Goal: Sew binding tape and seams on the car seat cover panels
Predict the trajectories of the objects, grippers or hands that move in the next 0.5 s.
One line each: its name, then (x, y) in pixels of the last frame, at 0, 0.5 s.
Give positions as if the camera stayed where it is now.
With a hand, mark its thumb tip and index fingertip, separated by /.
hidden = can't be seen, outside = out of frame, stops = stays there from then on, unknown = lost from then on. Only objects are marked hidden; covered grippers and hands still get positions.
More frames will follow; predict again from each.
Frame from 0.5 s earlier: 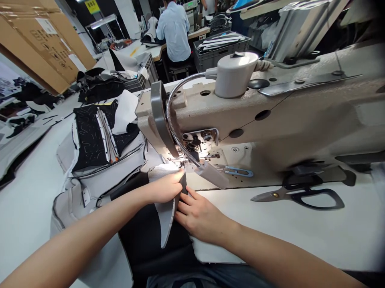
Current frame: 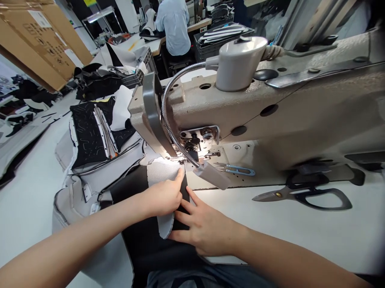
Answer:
light grey fabric piece: (164, 190) (166, 178)
black and grey seat cover panel: (150, 228) (148, 218)
left hand: (175, 195)/(178, 183) (169, 201)/(178, 180)
right hand: (188, 243)/(168, 236) (198, 285)/(163, 265)

